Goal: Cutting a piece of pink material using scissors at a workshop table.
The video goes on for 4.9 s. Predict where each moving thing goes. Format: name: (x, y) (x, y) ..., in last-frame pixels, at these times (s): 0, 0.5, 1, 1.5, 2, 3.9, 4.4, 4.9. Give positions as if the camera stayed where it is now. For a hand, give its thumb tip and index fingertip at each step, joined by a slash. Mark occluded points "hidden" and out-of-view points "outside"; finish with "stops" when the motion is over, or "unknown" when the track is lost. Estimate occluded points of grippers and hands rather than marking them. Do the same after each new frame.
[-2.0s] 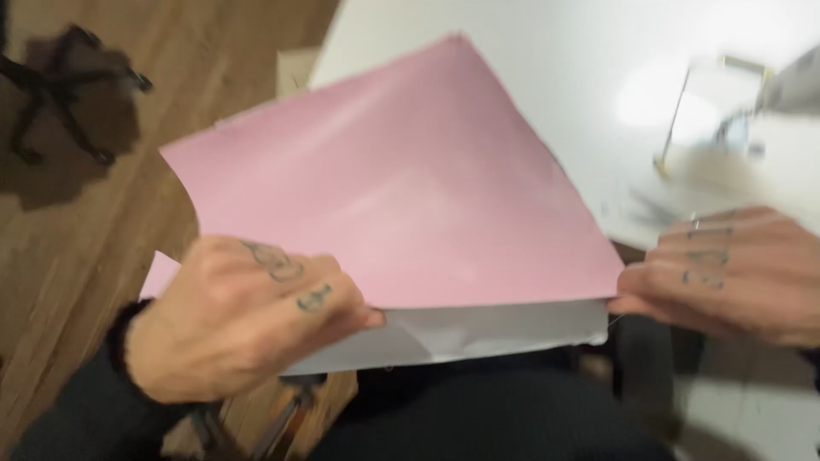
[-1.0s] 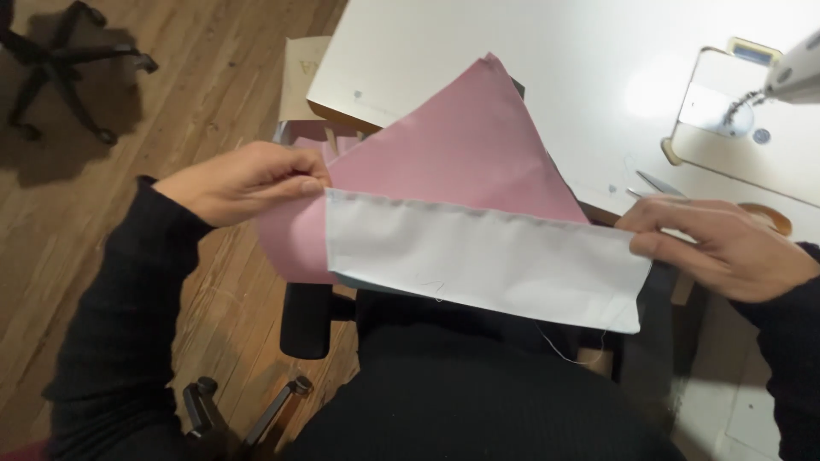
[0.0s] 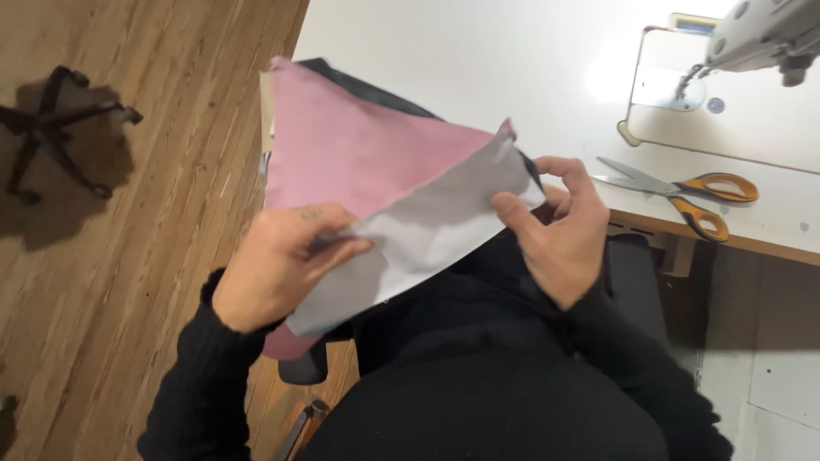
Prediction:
pink fabric piece with grey lining: (384, 192) (380, 214) (373, 239) (417, 270) (417, 270) (384, 242) (381, 79) outside
orange-handled scissors: (679, 192) (679, 192) (679, 192) (679, 192) (685, 214) hidden (800, 189) (800, 189)
left hand: (367, 246)/(358, 234) (419, 289)/(412, 277) (558, 239)/(559, 206) (561, 149)/(561, 148) (563, 114)/(569, 113) (329, 135)/(329, 130) (411, 78)/(389, 57) (379, 120)/(384, 105)
right hand: (493, 200)/(526, 177) (620, 165)/(599, 178) (615, 175)/(593, 196) (728, 224)/(743, 199) (701, 237)/(720, 208) unknown

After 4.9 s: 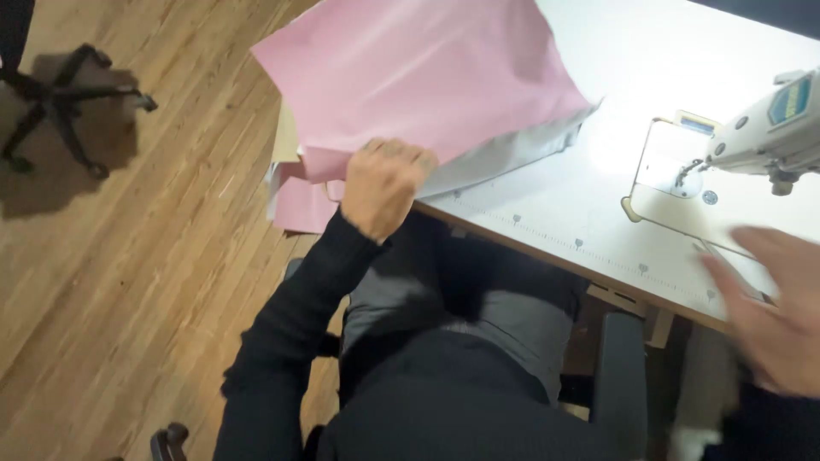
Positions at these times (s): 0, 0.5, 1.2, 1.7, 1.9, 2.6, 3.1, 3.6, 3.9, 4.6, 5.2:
pink fabric piece with grey lining: (423, 83) (399, 168) (442, 178) (431, 180) (437, 179) (481, 131) (489, 101) (508, 111) (514, 109) (514, 119) (507, 116)
left hand: (419, 183)/(427, 172) (336, 214)/(338, 195) (328, 208)/(344, 188) (352, 237)/(359, 229) (365, 266)/(369, 256) (373, 180)/(381, 181) (385, 144)/(373, 118) (408, 135)/(385, 88) (397, 121)/(392, 103) (375, 108)/(381, 120) (370, 110)/(378, 124)
right hand: (712, 275)/(731, 252) (516, 228)/(540, 215) (614, 181)/(624, 172) (593, 244)/(603, 233) (596, 237)/(608, 241) (655, 200)/(663, 193) (587, 199)/(590, 186) (628, 189)/(626, 190) (634, 190)/(630, 190) (627, 187)/(616, 188) (620, 183)/(615, 189)

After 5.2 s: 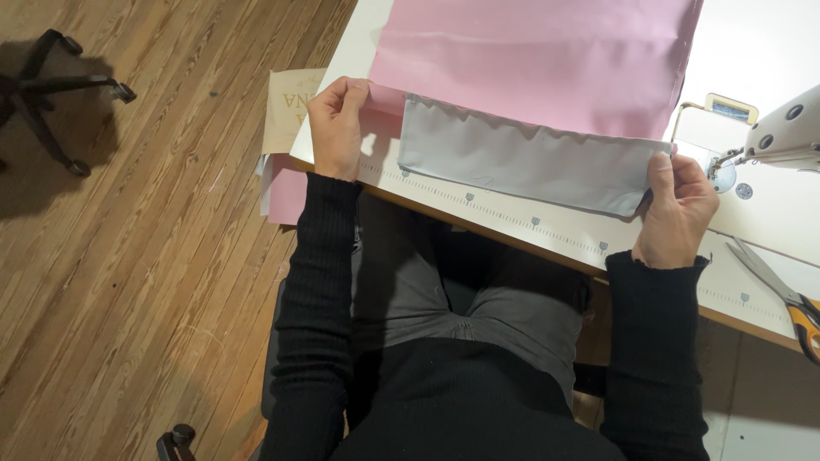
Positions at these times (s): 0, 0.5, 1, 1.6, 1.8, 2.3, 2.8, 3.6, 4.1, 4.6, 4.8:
pink fabric piece with grey lining: (525, 79) (535, 77) (527, 80) (528, 80) (530, 79) (517, 66) (503, 134) (483, 126) (501, 93) (508, 94) (508, 103)
orange-handled scissors: (788, 297) (788, 297) (788, 297) (788, 297) (788, 297) (788, 297) (788, 297) (788, 297) (788, 297) outside (815, 323)
left hand: (360, 83)/(372, 98) (364, 83)/(375, 97) (363, 82)/(373, 98) (363, 83)/(373, 99) (363, 83)/(373, 99) (355, 124)/(360, 133) (524, 298)/(529, 288) (599, 219)/(601, 213) (629, 204)/(623, 203) (637, 217)/(642, 209) (634, 222)/(642, 214)
right hand: (660, 156)/(653, 163) (665, 163)/(654, 167) (659, 163)/(648, 168) (657, 160)/(648, 168) (658, 161)/(648, 169) (683, 166)/(716, 159) (558, 272)/(590, 238) (625, 227)/(640, 215) (645, 207)/(651, 207) outside outside

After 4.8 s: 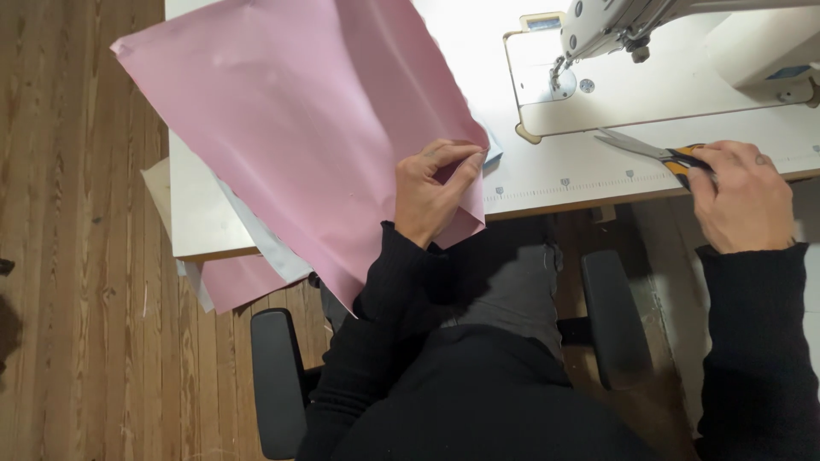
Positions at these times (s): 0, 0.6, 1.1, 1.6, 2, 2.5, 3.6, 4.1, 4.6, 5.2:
orange-handled scissors: (669, 156) (661, 181) (506, 241) (508, 235) (507, 231) (507, 228) (492, 233) stops
right hand: (702, 172)/(704, 165) (668, 206)/(676, 191) (503, 278)/(502, 290) (499, 273)/(503, 280) (493, 272)/(502, 276) (499, 265)/(500, 271) (484, 272)/(487, 275) (482, 265)/(488, 271) (490, 271)/(499, 278) (484, 269)/(496, 273)

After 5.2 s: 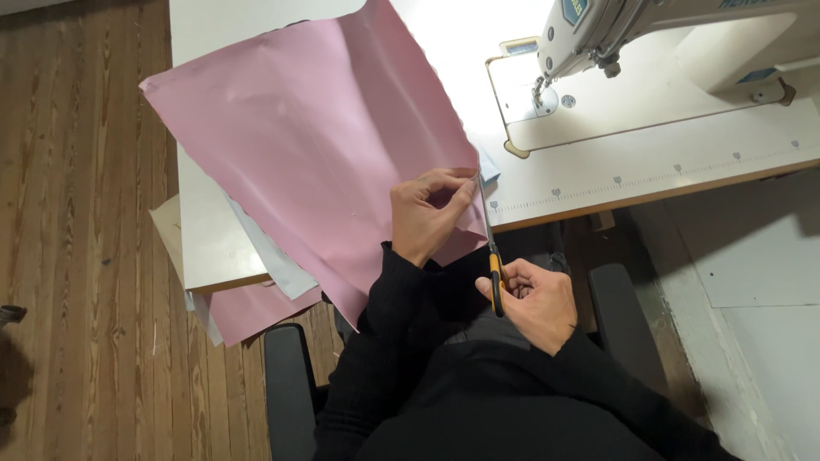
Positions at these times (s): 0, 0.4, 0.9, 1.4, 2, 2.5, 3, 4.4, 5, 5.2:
pink fabric piece with grey lining: (323, 141) (325, 142) (329, 140) (340, 130) stops
right hand: (480, 280)/(493, 284) (486, 278)/(495, 284) (488, 282)/(489, 291) (492, 282)/(492, 293) (479, 280)/(487, 286) (486, 282)/(488, 296) (485, 285)/(483, 296) (485, 289)/(487, 300) (481, 289)/(488, 301) (488, 291)/(485, 308)

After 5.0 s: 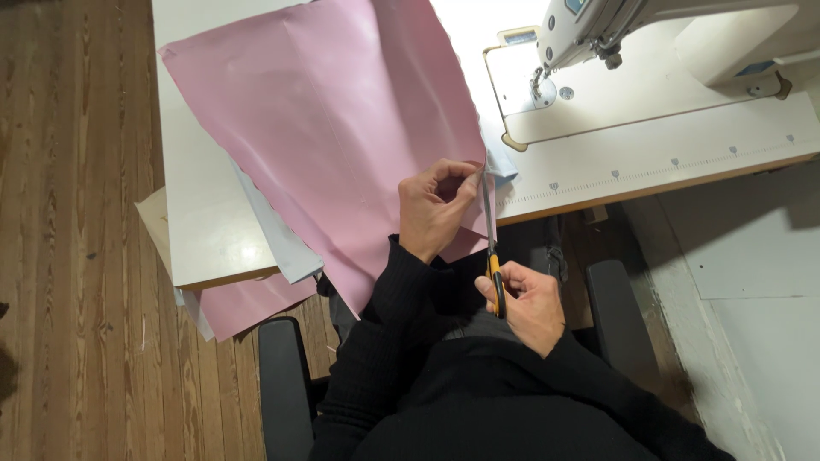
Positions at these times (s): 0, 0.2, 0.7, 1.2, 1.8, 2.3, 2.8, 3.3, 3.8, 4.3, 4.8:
orange-handled scissors: (492, 251) (489, 251) (541, 182) (506, 164) (529, 255) (504, 248) (507, 246) (502, 245) (513, 247) (597, 208) (529, 147)
right hand: (480, 280)/(486, 293) (487, 283)/(484, 300) (500, 196)/(527, 174) (489, 170)/(508, 161) (520, 288)/(532, 289) (491, 283)/(503, 295) (499, 277)/(504, 289) (492, 279)/(500, 288) (504, 280)/(513, 290) (540, 229)/(549, 218) (494, 166)/(512, 153)

